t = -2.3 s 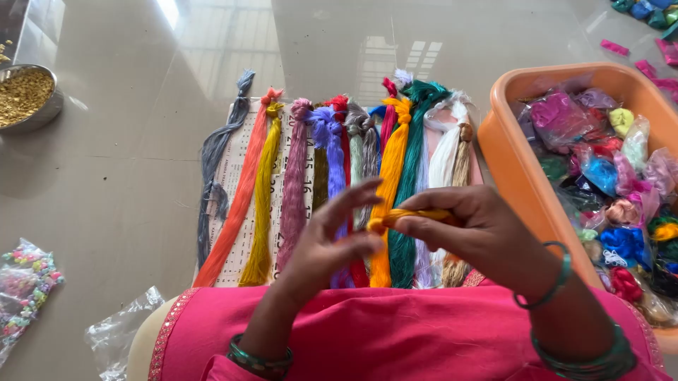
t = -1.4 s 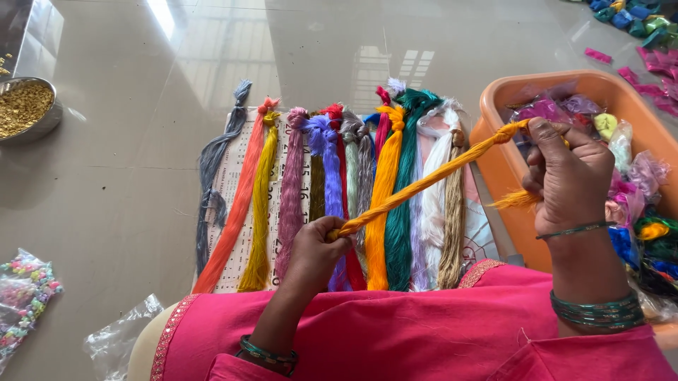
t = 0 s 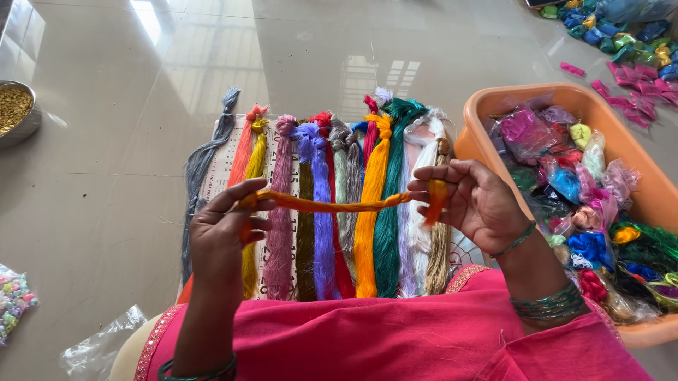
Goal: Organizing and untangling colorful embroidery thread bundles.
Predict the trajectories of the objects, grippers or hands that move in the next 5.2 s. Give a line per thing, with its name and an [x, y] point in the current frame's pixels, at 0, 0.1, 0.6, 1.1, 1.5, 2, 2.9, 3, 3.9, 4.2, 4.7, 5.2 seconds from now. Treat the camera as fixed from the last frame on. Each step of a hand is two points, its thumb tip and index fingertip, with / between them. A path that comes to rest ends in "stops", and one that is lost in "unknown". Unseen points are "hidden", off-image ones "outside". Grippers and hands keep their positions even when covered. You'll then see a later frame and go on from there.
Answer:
knotted orange thread bundle: [339, 207] [335, 208] [341, 217] [327, 232] [331, 221] [343, 215] [344, 212] [335, 213] [308, 207] [301, 213] stops
left hand: [246, 208]/[260, 181] [230, 207]/[245, 185] [235, 213]/[252, 188] [319, 234]/[337, 218] [295, 218]/[304, 204] [316, 220]/[316, 217] [230, 191]/[234, 183] [207, 191]/[212, 184] [172, 197]/[178, 193] [150, 202]/[155, 197] [160, 201]/[166, 194] [167, 200]/[171, 194]
right hand: [460, 161]/[418, 174] [454, 164]/[413, 175] [430, 193]/[423, 218] [336, 249]/[324, 206] [350, 225]/[336, 228] [354, 224]/[347, 209] [399, 196]/[389, 223] [399, 192]/[388, 221] [426, 167]/[398, 199] [419, 170]/[389, 205] [421, 159]/[375, 192] [420, 158]/[367, 193]

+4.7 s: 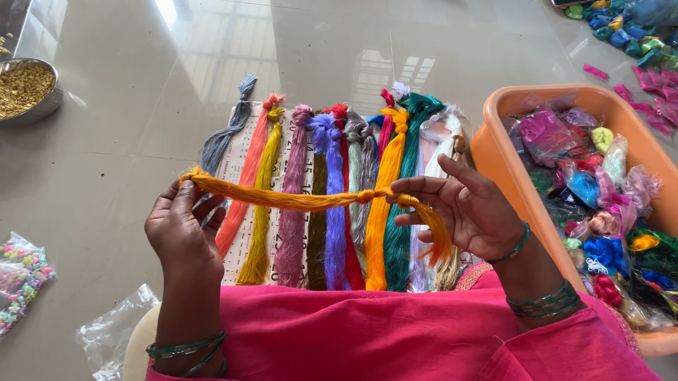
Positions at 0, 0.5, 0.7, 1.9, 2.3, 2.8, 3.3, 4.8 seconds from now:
knotted orange thread bundle: [318, 202] [318, 203] [317, 202] [323, 214] [339, 227] [348, 259] [356, 241] [377, 220]
left hand: [184, 184]/[190, 178] [191, 184]/[195, 178] [191, 183]/[197, 177] [218, 179]/[224, 169] [238, 183]/[246, 173] [314, 199]/[325, 187] [359, 206]/[354, 195] [392, 237]/[387, 216]
right hand: [446, 154]/[397, 186] [446, 153]/[388, 187] [448, 152]/[387, 184] [429, 175]/[403, 204] [417, 191]/[411, 226] [388, 225]/[383, 219] [368, 221]/[364, 196] [392, 195]/[373, 178]

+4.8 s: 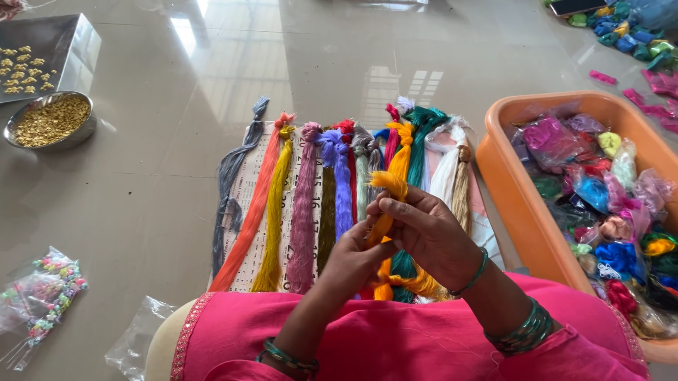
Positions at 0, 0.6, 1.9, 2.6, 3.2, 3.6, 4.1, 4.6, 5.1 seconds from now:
knotted orange thread bundle: [381, 228] [369, 229] [369, 228] [368, 227] [373, 237] [363, 248] [367, 253] [367, 242] [369, 244]
left hand: [397, 244]/[392, 224] [370, 238]/[377, 240] [367, 226]/[374, 223] [364, 226]/[374, 228] [363, 233]/[372, 241] [357, 223]/[366, 241] [372, 230]/[373, 252] [360, 221]/[368, 233] [368, 220]/[359, 243]
right hand: [393, 203]/[375, 187] [401, 199]/[388, 197] [412, 183]/[393, 179] [398, 213]/[387, 205] [381, 247]/[366, 212] [381, 251]/[373, 243] [393, 246]/[391, 240] [375, 243]/[370, 235] [381, 248]/[381, 243]

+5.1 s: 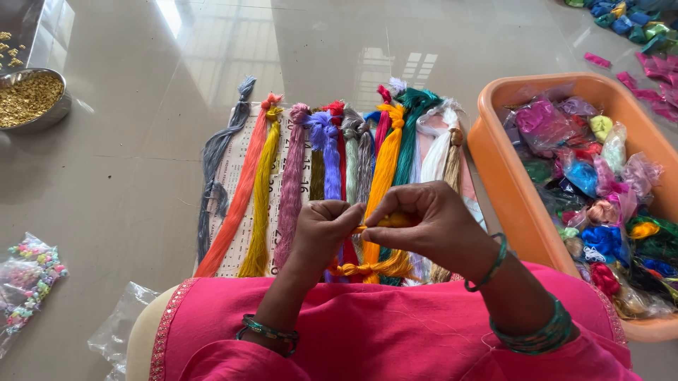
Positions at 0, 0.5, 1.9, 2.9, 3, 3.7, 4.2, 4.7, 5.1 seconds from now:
knotted orange thread bundle: [360, 231] [358, 229] [452, 174] [348, 222] [350, 221] [348, 222] [345, 227] [346, 225] [348, 221]
left hand: [360, 206]/[351, 230] [357, 206]/[352, 228] [365, 240]/[375, 240] [358, 236]/[360, 213] [361, 243]/[360, 211] [337, 208]/[336, 196] [342, 220]/[337, 216] [344, 226]/[337, 223] [337, 208]/[345, 218]
right hand: [372, 235]/[372, 229] [378, 230]/[373, 220] [536, 115]/[539, 107] [351, 221]/[352, 208] [355, 216]/[355, 204] [358, 214]/[354, 206] [351, 224]/[348, 210] [352, 228]/[348, 213] [359, 221]/[352, 207]

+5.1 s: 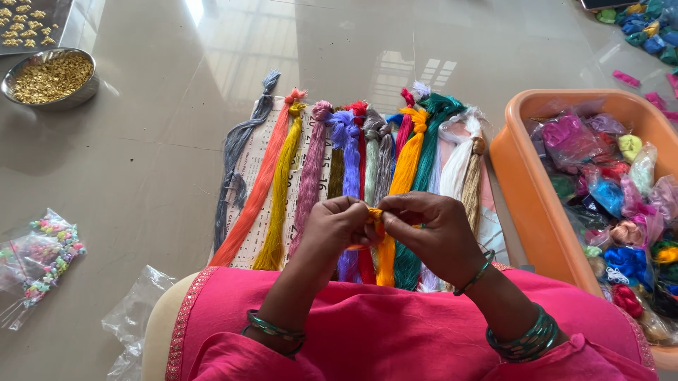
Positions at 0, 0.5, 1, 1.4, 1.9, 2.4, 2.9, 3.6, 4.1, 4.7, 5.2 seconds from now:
left hand: [366, 205]/[372, 215] [375, 209]/[380, 214] [361, 201]/[376, 210] [368, 207]/[376, 217] [365, 208]/[373, 218] [369, 214]/[374, 223] [361, 200]/[376, 219] [361, 193]/[367, 204] [378, 213]/[385, 207] [369, 212]/[374, 196] [361, 207]/[367, 193]
right hand: [388, 220]/[382, 205] [394, 211]/[385, 201] [400, 211]/[389, 200] [385, 226]/[376, 197] [384, 229]/[381, 209] [385, 228]/[383, 212] [397, 220]/[395, 204] [395, 221]/[392, 205] [395, 220]/[390, 203] [421, 189]/[409, 178] [390, 227]/[383, 195]

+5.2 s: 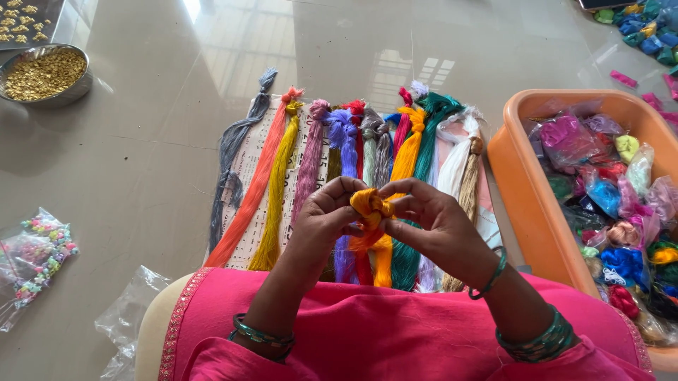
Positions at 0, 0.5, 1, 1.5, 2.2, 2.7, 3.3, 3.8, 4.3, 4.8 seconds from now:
knotted orange thread bundle: [370, 211] [371, 209] [370, 218] [364, 235] [368, 228] [383, 221] [389, 221] [380, 227] [382, 222] [384, 219]
left hand: [359, 206]/[365, 192] [360, 204]/[365, 194] [367, 203]/[364, 195] [360, 200]/[365, 201] [355, 200]/[362, 200] [379, 217]/[380, 200] [381, 217]/[378, 207] [370, 213]/[376, 217] [364, 204]/[374, 207] [365, 202]/[372, 203]
right hand: [389, 227]/[382, 194] [399, 203]/[393, 187] [391, 210]/[380, 201] [377, 223]/[366, 211] [372, 230]/[362, 216] [397, 209]/[384, 205] [400, 208]/[387, 205] [391, 218]/[377, 212] [401, 207]/[390, 205] [408, 201]/[390, 194]

